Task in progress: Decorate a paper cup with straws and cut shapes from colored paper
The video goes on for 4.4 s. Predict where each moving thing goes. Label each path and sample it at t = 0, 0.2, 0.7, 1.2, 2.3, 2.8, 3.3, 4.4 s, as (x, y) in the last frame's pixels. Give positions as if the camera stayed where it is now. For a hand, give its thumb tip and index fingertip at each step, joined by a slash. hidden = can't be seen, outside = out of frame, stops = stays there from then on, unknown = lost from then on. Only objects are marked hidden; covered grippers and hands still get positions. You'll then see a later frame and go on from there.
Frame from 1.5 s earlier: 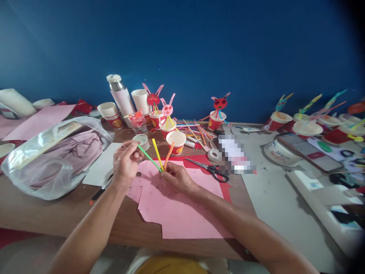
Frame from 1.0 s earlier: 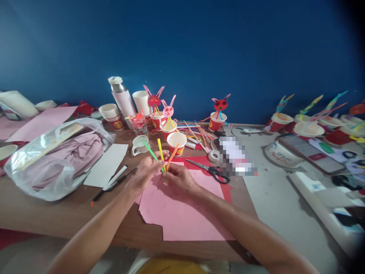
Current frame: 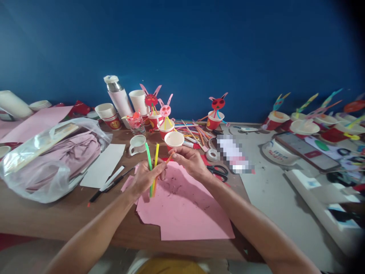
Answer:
bunch of green, yellow and orange straws: (155, 167) (157, 168) (159, 168) (160, 167) (163, 165) (168, 169) (166, 168) (165, 162)
left hand: (167, 164)/(166, 171) (168, 165)/(167, 172) (171, 166)/(168, 172) (169, 163)/(171, 166) (173, 170)/(177, 177) (180, 176)/(184, 185) (177, 173)/(181, 181) (170, 166)/(174, 169)
right hand: (173, 155)/(170, 154) (174, 153)/(174, 153) (178, 149)/(178, 150) (174, 148)/(172, 148) (172, 152)/(171, 159) (178, 146)/(178, 157) (174, 151)/(174, 157) (168, 160)/(170, 165)

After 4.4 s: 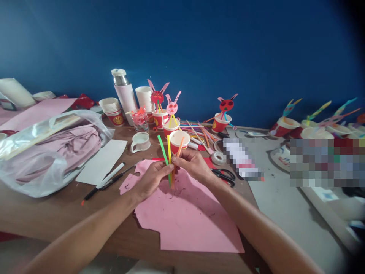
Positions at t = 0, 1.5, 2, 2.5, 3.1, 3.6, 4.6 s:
bunch of green, yellow and orange straws: (171, 161) (164, 148) (198, 138) (209, 134) (198, 151) (191, 152) (180, 160)
red paper cup with white inside: (180, 142) (180, 142) (179, 143) (177, 143) (174, 177) (168, 168) (167, 166)
left hand: (175, 165)/(180, 169) (170, 162)/(171, 163) (184, 156)/(174, 133) (186, 151)/(179, 134) (183, 192)/(171, 166) (178, 180)/(165, 158) (175, 177)/(162, 155)
right hand: (173, 158)/(175, 164) (188, 148)/(189, 151) (229, 126)/(223, 129) (242, 118)/(233, 126) (209, 134)/(207, 138) (197, 145)/(198, 145) (183, 157)/(184, 157)

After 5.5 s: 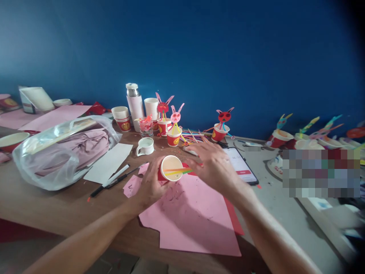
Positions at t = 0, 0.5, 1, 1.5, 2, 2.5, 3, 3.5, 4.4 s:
bunch of green, yellow and orange straws: (178, 170) (197, 172) (213, 174) (214, 177) (217, 180) (215, 180) (213, 182) (183, 189) (174, 187)
red paper cup with white inside: (170, 169) (172, 173) (171, 172) (174, 174) (176, 174) (177, 175) (177, 177) (175, 175) (171, 172)
left hand: (172, 179)/(166, 157) (177, 182)/(171, 161) (179, 183)/(170, 160) (183, 185)/(173, 160) (181, 185)/(176, 162) (181, 187)/(177, 164) (181, 188)/(178, 163) (181, 186)/(175, 166) (167, 172)/(165, 163)
right hand: (186, 161)/(184, 155) (180, 173)/(177, 177) (183, 169)/(182, 175) (182, 168)/(179, 173) (181, 168)/(181, 173) (181, 168)/(182, 173) (181, 169)/(182, 175) (182, 171)/(179, 176) (178, 170)/(182, 176)

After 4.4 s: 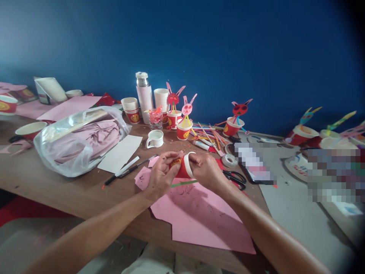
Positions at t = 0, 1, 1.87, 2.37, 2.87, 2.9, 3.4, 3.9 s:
bunch of green, yellow and orange straws: (186, 181) (188, 176) (189, 183) (195, 172) (189, 150) (189, 151) (196, 153) (190, 158)
red paper cup with white inside: (184, 166) (182, 164) (184, 171) (185, 166) (173, 154) (174, 154) (182, 161) (180, 168)
left hand: (180, 165)/(177, 157) (178, 163)/(182, 156) (181, 161)/(182, 158) (177, 157)/(176, 155) (163, 147)/(163, 146) (164, 148)/(162, 146) (171, 154)/(169, 151) (170, 154)/(166, 153)
right hand: (190, 164)/(195, 171) (189, 163)/(187, 168) (190, 162)/(190, 159) (202, 155)/(197, 149) (191, 153)/(194, 148) (191, 153)/(192, 149) (195, 155)/(193, 157) (189, 160)/(193, 167)

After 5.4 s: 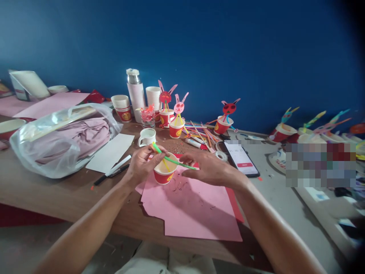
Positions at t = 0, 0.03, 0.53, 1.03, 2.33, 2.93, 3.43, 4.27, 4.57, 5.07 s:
bunch of green, yellow and orange straws: (167, 158) (166, 158) (165, 156) (176, 169) (179, 176) (179, 177) (184, 175) (193, 176) (195, 176) (196, 175)
red paper cup with white inside: (165, 169) (165, 169) (165, 169) (177, 168) (172, 164) (174, 163) (179, 164) (183, 161) stops
left hand: (165, 155)/(166, 153) (165, 154)/(166, 153) (163, 154)/(162, 152) (153, 146)/(162, 145) (167, 155)/(174, 155) (169, 153)/(173, 149) (174, 155)/(178, 149) (179, 156)/(187, 147) (181, 156)/(188, 149) (181, 157)/(188, 150)
right hand: (184, 171)/(180, 163) (185, 171)/(181, 165) (184, 152)/(183, 152) (189, 141)/(183, 146) (179, 154)/(178, 148) (183, 157)/(181, 158) (185, 160)/(187, 166) (186, 156)/(186, 158) (187, 156)/(189, 160) (188, 152)/(188, 154)

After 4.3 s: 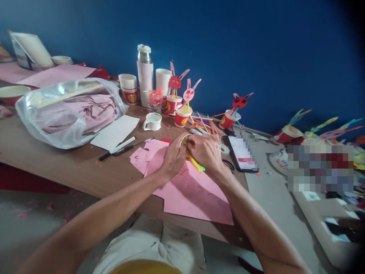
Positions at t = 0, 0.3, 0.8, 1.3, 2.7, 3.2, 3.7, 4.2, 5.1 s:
bunch of green, yellow and orange straws: (195, 163) (197, 163) (198, 162) hidden (173, 140) (171, 137) (173, 137) (180, 140) (175, 146)
red paper cup with white inside: (188, 147) (190, 147) (189, 148) hidden (177, 149) (176, 150) (176, 148) (180, 149) (177, 155)
right hand: (191, 142)/(190, 145) (192, 143)/(193, 148) (193, 139)/(193, 141) (199, 132)/(194, 132) (188, 143)/(188, 147) (186, 146)/(188, 150) (191, 145)/(191, 149) (194, 147)/(187, 151) (191, 151)/(188, 159)

